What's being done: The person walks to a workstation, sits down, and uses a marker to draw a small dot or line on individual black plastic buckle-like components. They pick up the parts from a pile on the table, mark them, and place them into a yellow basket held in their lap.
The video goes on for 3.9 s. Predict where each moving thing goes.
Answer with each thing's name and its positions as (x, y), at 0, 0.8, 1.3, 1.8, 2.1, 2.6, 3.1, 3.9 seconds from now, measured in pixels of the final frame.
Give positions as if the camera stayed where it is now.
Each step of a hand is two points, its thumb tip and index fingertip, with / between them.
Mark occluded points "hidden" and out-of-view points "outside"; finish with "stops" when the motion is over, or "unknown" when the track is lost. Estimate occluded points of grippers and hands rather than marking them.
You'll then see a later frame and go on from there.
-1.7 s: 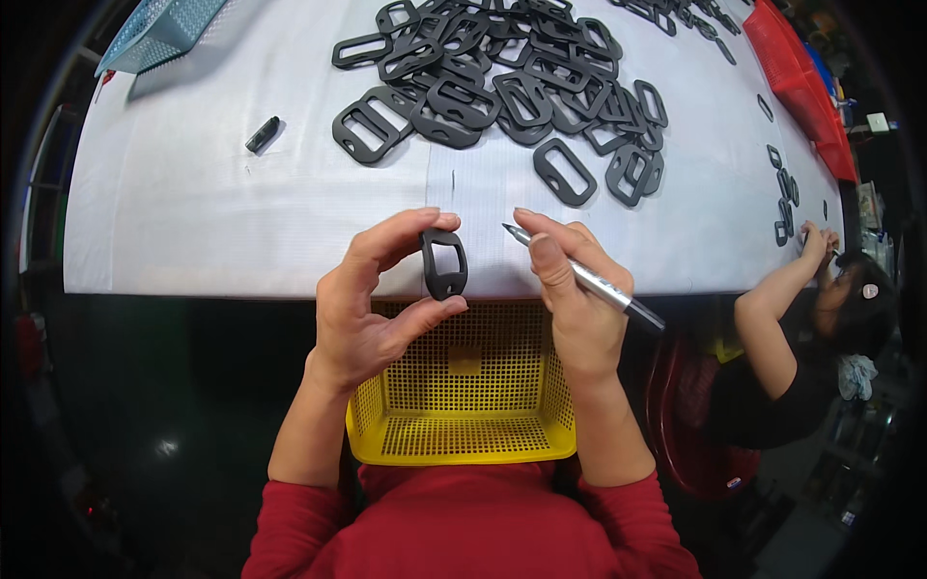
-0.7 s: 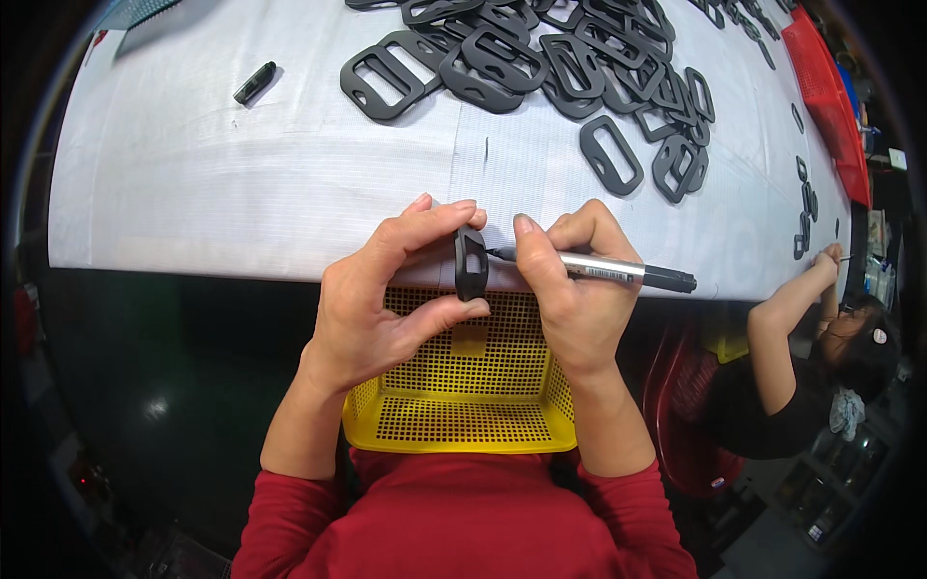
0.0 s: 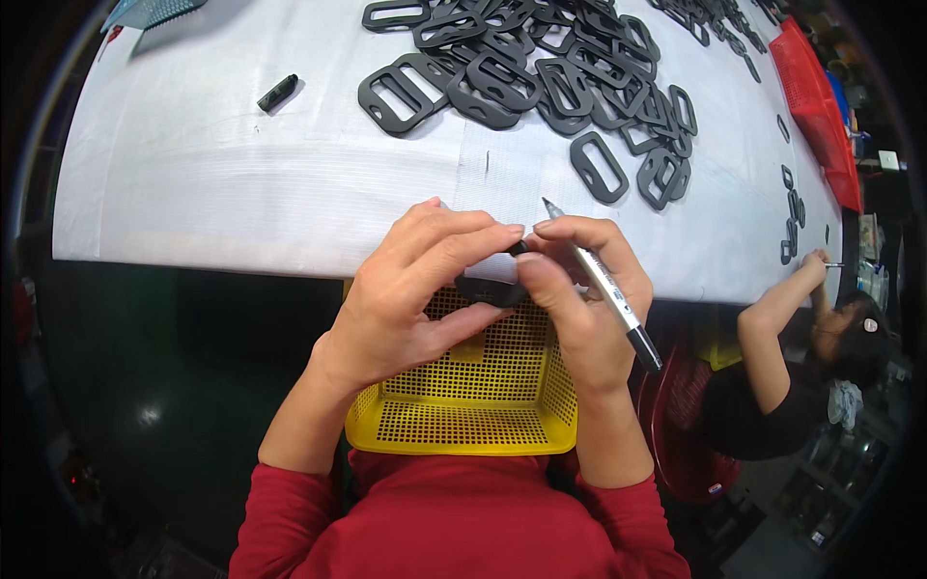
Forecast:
silver and black marker: (603, 284) (591, 268) (576, 270) (576, 270) (600, 277) (613, 248) (609, 261) (569, 272)
black plastic buckle: (492, 275) (463, 266) (468, 274) (471, 276) (468, 270) (495, 255) (452, 261) (456, 280)
left hand: (483, 305)/(500, 214) (488, 309)/(461, 224) (482, 318)/(467, 239) (482, 316)/(468, 241) (479, 319)/(471, 222) (476, 347)/(448, 162) (481, 305)/(460, 209) (470, 302)/(465, 239)
right hand: (538, 250)/(546, 232) (521, 242)/(539, 261) (501, 248)/(524, 270) (501, 249)/(525, 272) (533, 245)/(548, 254) (549, 228)/(553, 194) (564, 227)/(549, 207) (501, 249)/(523, 272)

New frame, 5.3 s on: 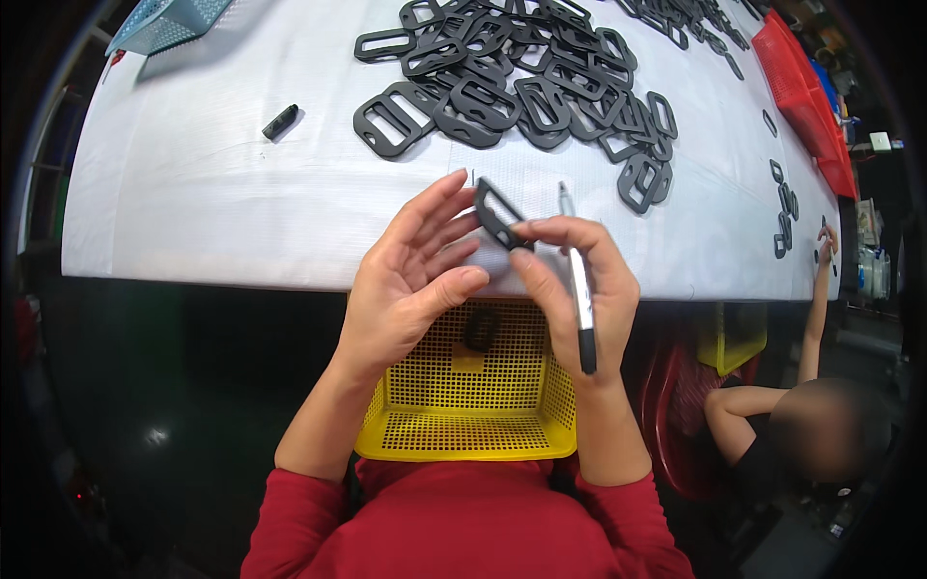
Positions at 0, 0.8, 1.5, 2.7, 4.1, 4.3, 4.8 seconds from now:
black plastic buckle: (503, 216) (462, 267) (464, 271) (455, 258) (462, 272) (470, 274) (485, 266)
left hand: (483, 268)/(460, 181) (475, 307)/(450, 228) (476, 311)/(454, 232) (479, 308)/(450, 206) (474, 307)/(452, 235) (474, 312)/(468, 234) (499, 318)/(475, 209)
right hand: (522, 260)/(537, 231) (515, 238)/(537, 264) (513, 241)/(533, 265) (525, 231)/(517, 202) (508, 247)/(528, 269) (528, 256)/(534, 255) (527, 251)/(526, 227)

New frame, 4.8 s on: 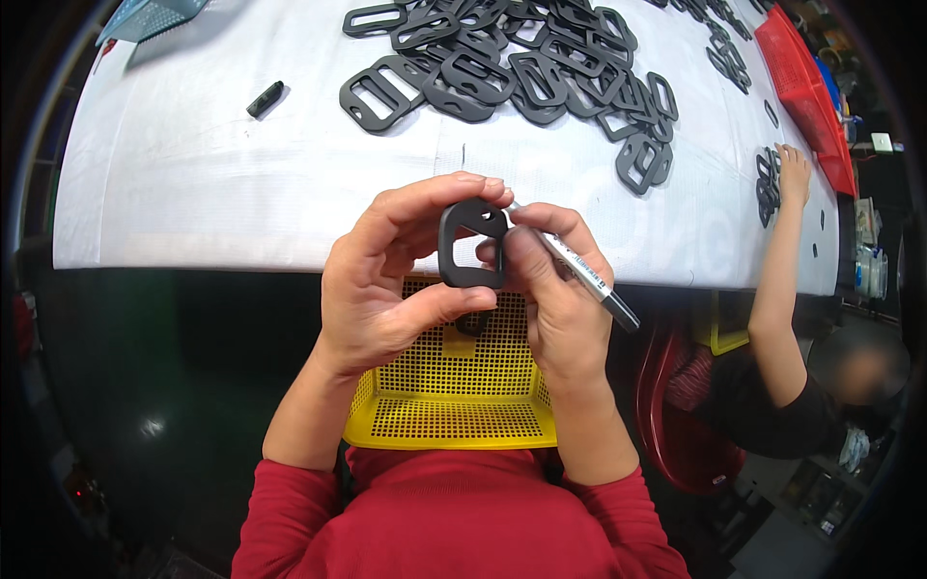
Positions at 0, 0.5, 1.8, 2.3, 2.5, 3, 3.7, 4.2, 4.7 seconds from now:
silver and black marker: (574, 265) (562, 257) (568, 259) (575, 254) (568, 251) (554, 255) (557, 261) (522, 118) (532, 261)
black plastic buckle: (474, 245) (449, 261) (465, 265) (439, 241) (443, 258) (448, 268) (450, 267) (432, 342) (432, 342)
black plastic buckle: (477, 75) (477, 75) (477, 75) (477, 75) (477, 75) (477, 75) (477, 75) (471, 77) (432, 200)
left hand: (488, 301)/(462, 182) (460, 292)/(447, 225) (455, 323)/(457, 176) (471, 295)/(426, 177) (461, 294)/(441, 210) (459, 297)/(444, 217) (458, 299)/(445, 215) (434, 300)/(448, 270) (442, 229)/(421, 137)
right hand: (519, 230)/(518, 204) (501, 231)/(521, 257) (501, 259)/(506, 224) (514, 216)/(520, 190) (511, 223)/(522, 239) (489, 230)/(514, 255) (501, 231)/(525, 254) (499, 108)/(500, 81) (467, 252)/(474, 214)

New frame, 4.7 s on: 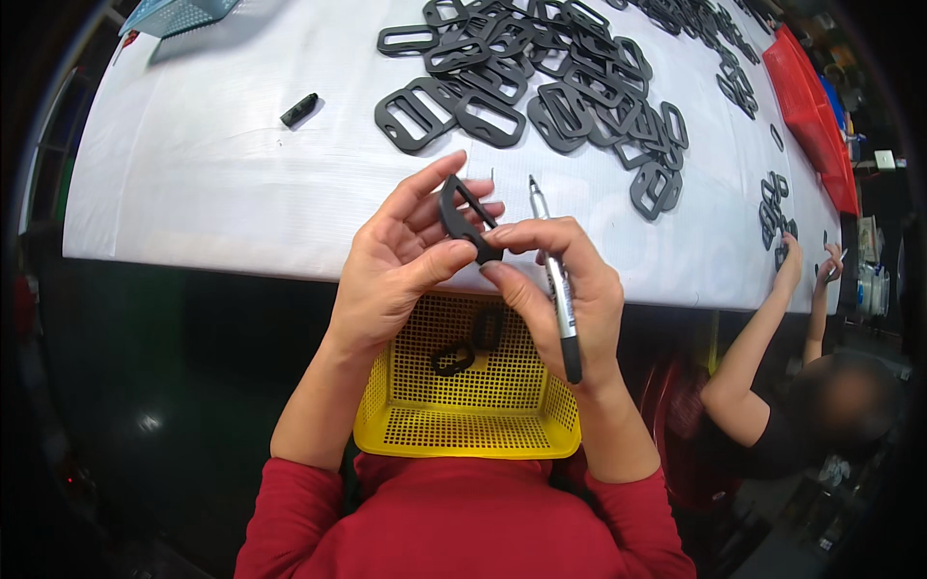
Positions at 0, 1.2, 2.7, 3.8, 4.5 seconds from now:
silver and black marker: (556, 279) (569, 260) (579, 270) (583, 264) (588, 261)
black plastic buckle: (469, 220) (467, 262) (462, 262) (467, 257) (469, 259)
left hand: (479, 247)/(457, 160) (476, 304)/(460, 225) (472, 302)/(450, 234) (478, 298)/(459, 224) (492, 321)/(461, 204)
right hand: (498, 269)/(506, 235) (513, 233)/(533, 260) (517, 239)/(537, 262) (533, 233)/(543, 239) (543, 236)/(537, 224)

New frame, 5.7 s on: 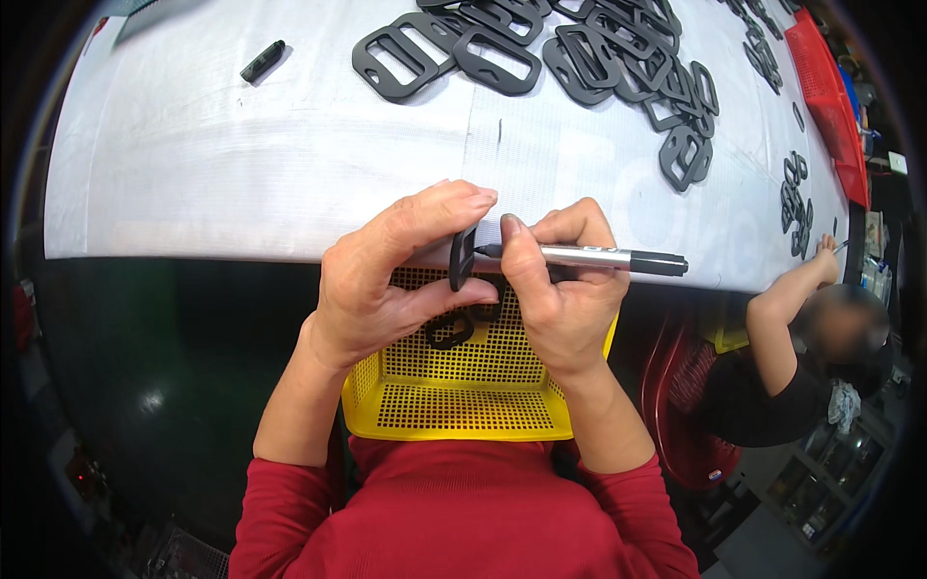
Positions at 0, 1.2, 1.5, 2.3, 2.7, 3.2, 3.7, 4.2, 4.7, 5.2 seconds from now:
silver and black marker: (582, 258) (610, 238) (585, 244) (579, 253) (564, 197) (452, 131) (656, 260) (609, 251) (601, 246) (612, 250)
black plastic buckle: (462, 256) (444, 233) (449, 243) (459, 255) (457, 293) (510, 339) stops
black plastic buckle: (391, 64) (391, 64) (391, 64) (391, 64) (391, 64) (428, 80) (465, 215) (475, 234) stops
left hand: (487, 294)/(480, 206) (467, 287)/(447, 186) (465, 291)/(448, 200) (467, 301)/(456, 214) (450, 341)/(459, 253) (342, 197)/(358, 170) (485, 266)/(463, 156) (494, 280)/(469, 183) (485, 282)/(472, 191) (484, 287)/(468, 184)
right hand: (506, 230)/(530, 250) (543, 210)/(552, 205) (513, 209)/(538, 237) (500, 225)/(527, 252) (495, 130)/(505, 105) (440, 124)/(459, 85) (595, 238)/(587, 206) (547, 212)/(566, 235) (541, 207)/(562, 238) (553, 209)/(569, 233)

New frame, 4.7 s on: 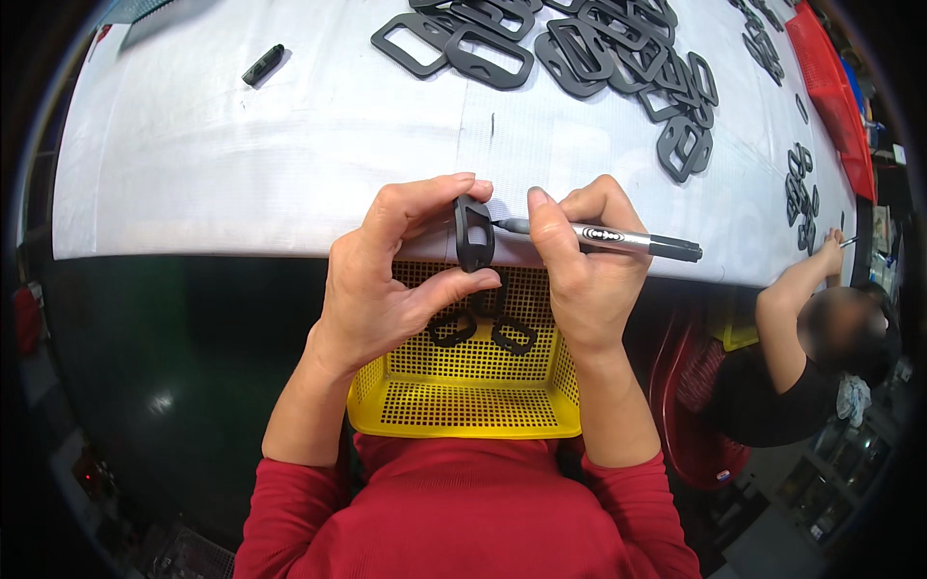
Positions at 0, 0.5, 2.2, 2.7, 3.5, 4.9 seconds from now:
silver and black marker: (597, 237) (608, 241) hidden (584, 244) (623, 250) (609, 257)
black plastic buckle: (474, 233) (470, 232) hidden (455, 232) (470, 230) (468, 246)

